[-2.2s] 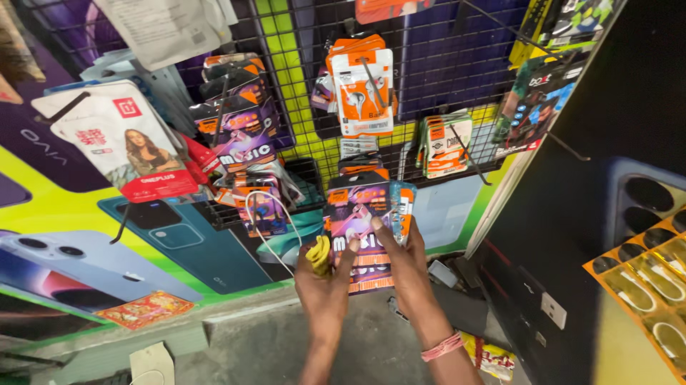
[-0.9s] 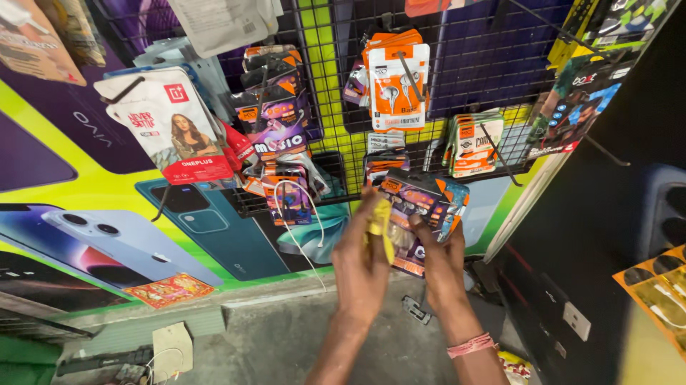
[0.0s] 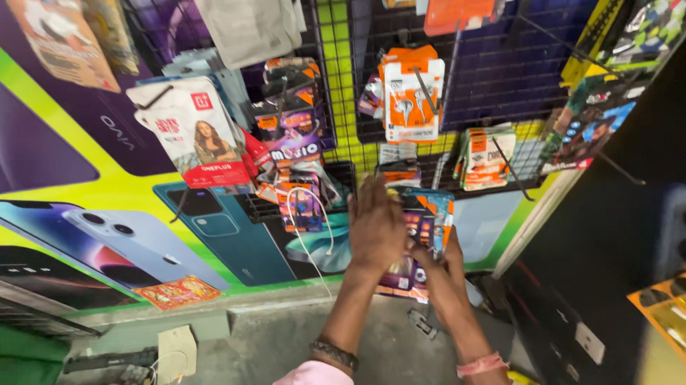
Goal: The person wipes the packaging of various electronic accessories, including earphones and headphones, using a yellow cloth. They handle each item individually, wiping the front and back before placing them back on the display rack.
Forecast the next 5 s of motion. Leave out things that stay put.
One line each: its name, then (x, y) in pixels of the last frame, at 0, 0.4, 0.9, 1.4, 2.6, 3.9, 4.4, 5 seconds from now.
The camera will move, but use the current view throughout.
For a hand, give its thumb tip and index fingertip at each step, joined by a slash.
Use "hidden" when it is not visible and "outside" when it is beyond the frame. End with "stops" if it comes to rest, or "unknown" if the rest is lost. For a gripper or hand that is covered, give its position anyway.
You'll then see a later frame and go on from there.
yellow cloth: (392, 196) (390, 217) (388, 245) (345, 234) (429, 224) (376, 244) (342, 240) (428, 260)
stack of earphone packets: (420, 242) (437, 229) (430, 233) (440, 234) (440, 221) (420, 237) (439, 241) (426, 233)
left hand: (398, 207)/(388, 187) (419, 235)/(411, 196) (416, 240)/(408, 239) (359, 229)/(361, 233) (435, 239)/(419, 200) (411, 243)/(387, 245) (361, 252)/(355, 234) (442, 273)/(428, 233)
right hand: (412, 246)/(424, 216) (432, 237)/(436, 217) (443, 233)/(453, 217) (448, 227)/(445, 220) (443, 231)/(435, 220) (422, 229)/(428, 217) (425, 242)/(442, 218) (445, 235)/(423, 226)

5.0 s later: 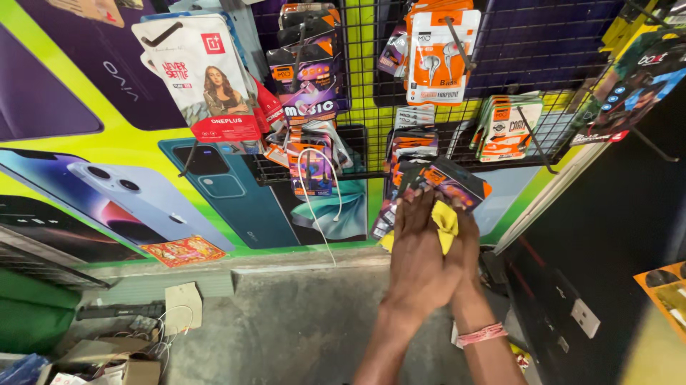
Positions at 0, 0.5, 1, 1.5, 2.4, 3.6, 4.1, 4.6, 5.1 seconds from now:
yellow cloth: (443, 222) (448, 178) (432, 182) (414, 201) hidden (381, 225) (421, 153) (421, 154) (396, 150)
stack of earphone packets: (439, 198) (451, 190) (443, 201) (438, 201) (428, 191) (436, 185) (438, 176) (451, 191) (434, 194)
orange and white earphone packet: hidden hidden hidden hidden hidden (467, 191) (459, 177) (459, 199) (444, 203)
left hand: (455, 235)/(445, 195) (460, 223)/(450, 180) (417, 217)/(433, 184) (412, 205)/(416, 166) (419, 195)/(412, 186) (386, 189)/(394, 180) (445, 191)/(446, 156) (430, 178)/(415, 144) (414, 170)/(385, 139)
right hand: (460, 201)/(437, 191) (464, 200)/(459, 192) (457, 193)/(452, 179) (440, 195)/(440, 180) (424, 201)/(444, 177) (444, 191)/(447, 173) (442, 197)/(456, 171) (443, 200)/(453, 177) (426, 195)/(430, 170)

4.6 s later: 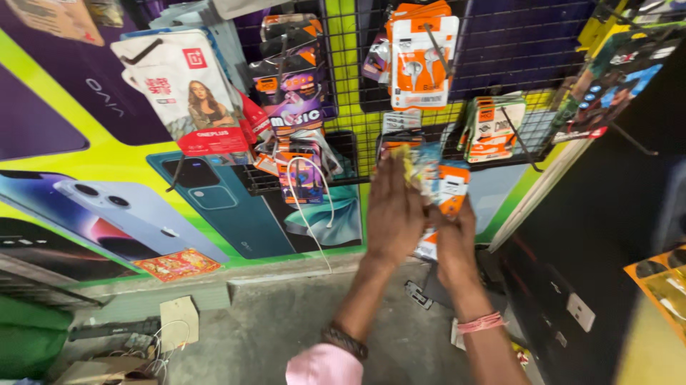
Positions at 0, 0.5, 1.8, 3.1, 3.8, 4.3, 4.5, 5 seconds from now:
yellow cloth: (405, 163) (380, 161) (323, 192) (334, 181) (376, 99) (364, 105) (386, 134) (359, 116)
stack of earphone packets: (437, 198) (420, 203) (437, 209) (437, 151) (431, 129) (429, 123) (438, 122) (428, 125)
orange and white earphone packet: (446, 205) (430, 211) (437, 212) (437, 154) (435, 131) (430, 127) (440, 127) (423, 130)
left hand: (416, 187)/(398, 153) (399, 180)/(368, 150) (346, 175)/(340, 169) (331, 177)/(320, 160) (410, 158)/(395, 103) (397, 112)/(357, 87) (413, 136)/(398, 119) (359, 136)/(367, 106)
right hand: (430, 207)/(439, 184) (412, 204)/(415, 179) (426, 202)/(437, 181) (425, 157)/(433, 141) (426, 128)/(419, 126) (431, 117)/(423, 99) (441, 116)/(432, 107) (413, 128)/(425, 109)

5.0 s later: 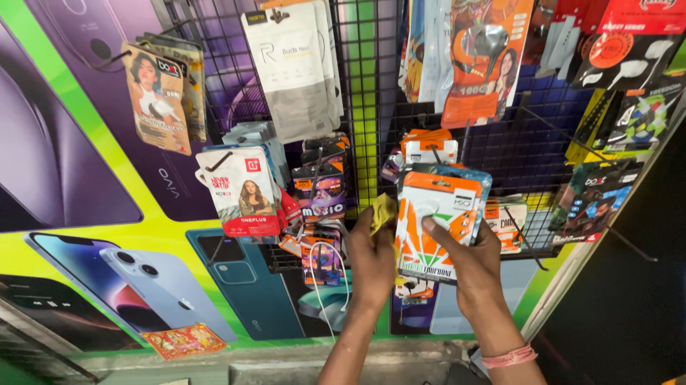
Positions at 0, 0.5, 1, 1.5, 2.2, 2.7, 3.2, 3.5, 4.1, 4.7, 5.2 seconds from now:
yellow cloth: (383, 212) (393, 179) (357, 181) (270, 156) (279, 200) (274, 213) (282, 220) (284, 217) (285, 214) (285, 202) hidden
stack of earphone packets: (439, 222) (423, 212) (412, 199) (390, 176) (340, 241) (334, 252) (331, 250) (329, 243) (327, 244) (328, 233) (339, 277)
orange and white earphone packet: (435, 227) (422, 215) (406, 194) (369, 160) (316, 235) (302, 242) (299, 250) (294, 251) (288, 247) (293, 235) (281, 215)
left hand: (382, 228)/(389, 204) (396, 196)/(397, 174) (348, 160)/(366, 153) (238, 96)/(247, 120) (309, 187)/(308, 197) (308, 206)/(306, 200) (315, 218)/(306, 209) (310, 211)/(303, 206) (303, 205)/(304, 199) (310, 195)/(304, 188) (303, 235)/(307, 237)
right hand: (427, 225)/(436, 209) (406, 242)/(414, 207) (404, 201)/(411, 182) (381, 175)/(390, 159) (339, 242)/(348, 229) (327, 251)/(330, 236) (322, 248)/(328, 239) (326, 237)/(331, 237) (324, 232)/(330, 235) (325, 220)/(326, 226) (348, 231)/(341, 233)

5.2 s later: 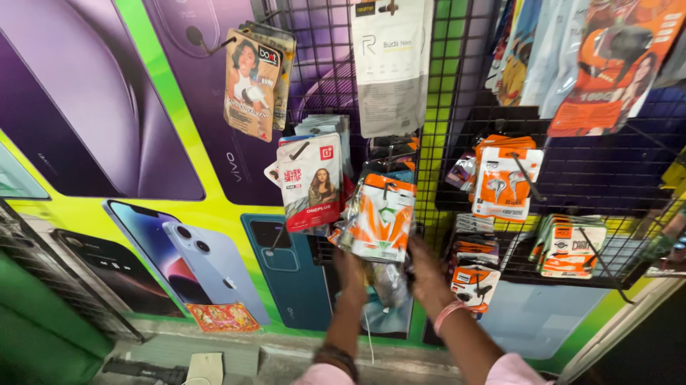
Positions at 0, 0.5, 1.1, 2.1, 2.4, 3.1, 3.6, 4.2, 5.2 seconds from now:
yellow cloth: hidden hidden hidden (373, 241) (361, 241) (344, 222) (372, 221) (354, 226) (386, 221)
stack of earphone packets: (389, 278) (409, 290) (412, 308) (427, 248) (426, 250) (448, 241) (475, 246) (454, 252) (461, 259)
blue-green patterned earphone packet: hidden hidden (409, 311) (422, 251) (401, 250) (382, 233) (392, 207) (386, 189) hidden
blue-green patterned earphone packet: hidden hidden hidden hidden (443, 259) (446, 247) (471, 249) (401, 245) (392, 195)
left hand: (356, 231)/(358, 233) (396, 255)/(379, 241) (352, 258)/(355, 253) (409, 236)/(396, 225) (394, 228)/(389, 231) (369, 203)/(366, 216) (395, 203)/(376, 206) (383, 207)/(376, 212) (414, 208)/(405, 207)
right hand: (404, 233)/(394, 233) (414, 255)/(391, 259) (417, 293)/(407, 291) (424, 241)/(427, 221) (419, 250)/(426, 224) (434, 234)/(442, 219) (461, 241)/(471, 219) (429, 258)/(440, 232) (461, 256)/(466, 238)

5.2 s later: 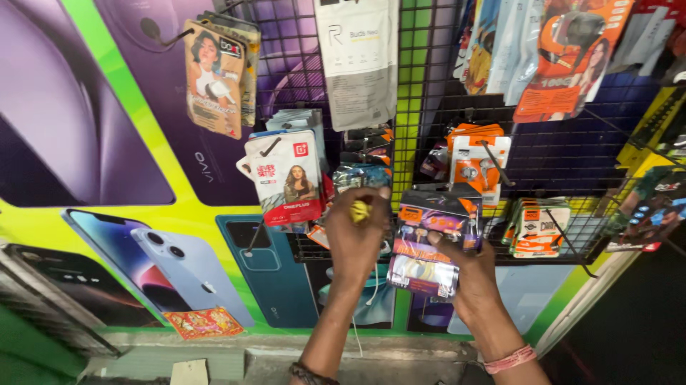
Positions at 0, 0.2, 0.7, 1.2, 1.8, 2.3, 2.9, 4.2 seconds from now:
yellow cloth: (359, 211) (361, 221) (322, 206) (322, 195) (321, 208) (323, 205) (352, 254) (445, 188)
stack of earphone packets: (432, 243) (413, 247) (413, 224) (437, 224) (377, 231) (368, 228) (371, 205) (371, 205)
purple earphone packet: (429, 246) (409, 249) (367, 233) (366, 214) (341, 244) hidden hidden hidden
left hand: (385, 197)/(376, 196) (392, 209)/(381, 203) (348, 190)/(340, 189) (346, 182)/(335, 183) (346, 189)/(345, 197) (346, 189)/(343, 186) (363, 241)/(358, 235) (469, 177)/(451, 168)
right hand: (433, 240)/(437, 223) (406, 245)/(412, 225) (387, 238)/(395, 222) (435, 221)/(433, 216) (375, 228)/(370, 225) (378, 240)/(371, 243) (444, 278)/(440, 274) (490, 178)/(494, 162)

